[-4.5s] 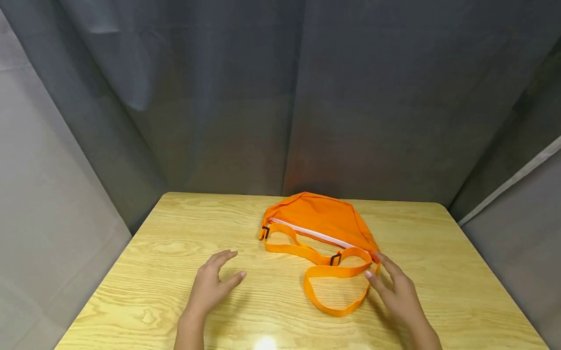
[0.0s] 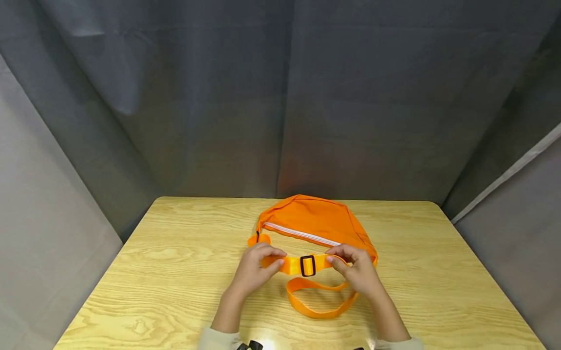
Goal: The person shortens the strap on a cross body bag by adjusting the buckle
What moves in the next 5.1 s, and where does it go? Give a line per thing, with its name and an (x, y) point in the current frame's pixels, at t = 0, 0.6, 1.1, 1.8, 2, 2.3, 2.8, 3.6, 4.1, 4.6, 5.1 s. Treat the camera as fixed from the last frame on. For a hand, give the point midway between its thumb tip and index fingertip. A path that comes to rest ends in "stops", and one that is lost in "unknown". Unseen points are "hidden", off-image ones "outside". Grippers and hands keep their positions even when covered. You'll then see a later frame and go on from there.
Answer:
left hand: (293, 257) (281, 267) (296, 277) (297, 278) (299, 280) (298, 280) (299, 281) (294, 279) (297, 281) (292, 275) (289, 271)
right hand: (333, 256) (320, 264) (316, 266) (316, 269) (313, 268) (310, 273) (306, 272) (308, 270) (302, 274) (308, 272) (305, 269)

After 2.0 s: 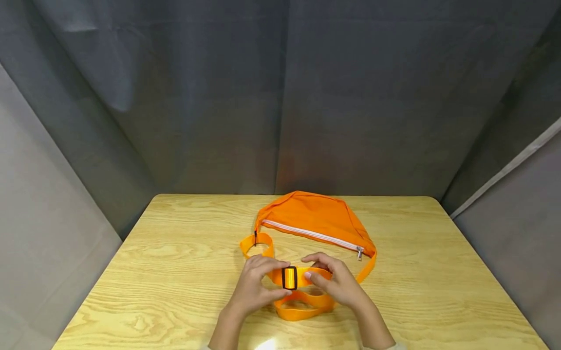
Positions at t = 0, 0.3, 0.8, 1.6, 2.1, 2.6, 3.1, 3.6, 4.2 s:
left hand: (297, 277) (297, 277) (297, 277) (293, 276) (296, 277) (291, 272) (287, 268) (288, 264) (284, 262)
right hand: (312, 265) (308, 269) (304, 269) (307, 267) (301, 270) (306, 268) (303, 265) (301, 265) (304, 254)

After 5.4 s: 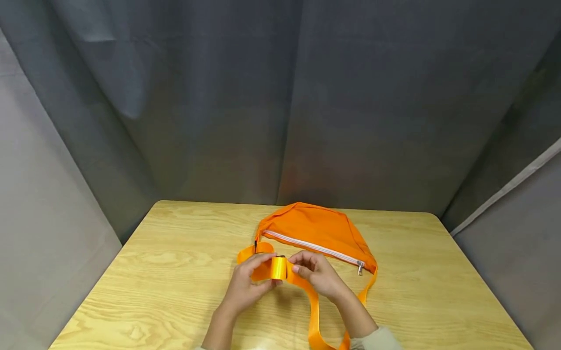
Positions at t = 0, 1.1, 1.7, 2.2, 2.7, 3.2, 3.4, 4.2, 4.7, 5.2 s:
left hand: (287, 265) (286, 273) (286, 273) (281, 271) (276, 268) (280, 268) (283, 267) (276, 266) (288, 270) (289, 269)
right hand: (299, 263) (299, 269) (294, 274) (295, 273) (297, 273) (296, 273) (295, 273) (298, 273) (298, 270) (307, 267)

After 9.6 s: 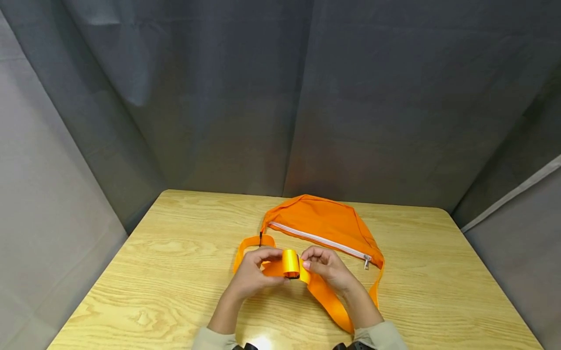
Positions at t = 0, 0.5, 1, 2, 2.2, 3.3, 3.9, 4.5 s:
left hand: (296, 265) (295, 263) (295, 265) (285, 268) (278, 266) (287, 264) (277, 261) (285, 265)

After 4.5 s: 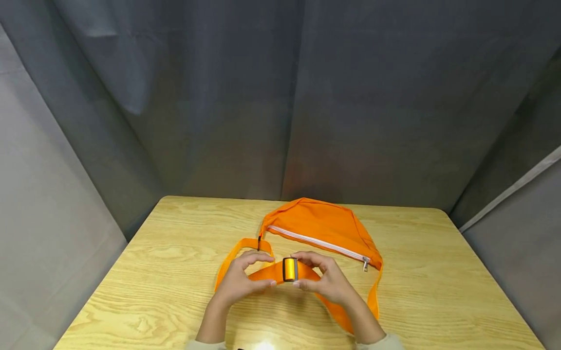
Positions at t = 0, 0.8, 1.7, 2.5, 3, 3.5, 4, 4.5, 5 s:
left hand: (283, 268) (290, 272) (291, 270) (292, 272) (295, 273) (294, 272) (297, 274) stops
right hand: (301, 266) (309, 267) (313, 266) (317, 268) (307, 268) (313, 266) (309, 268) (315, 268) (310, 269)

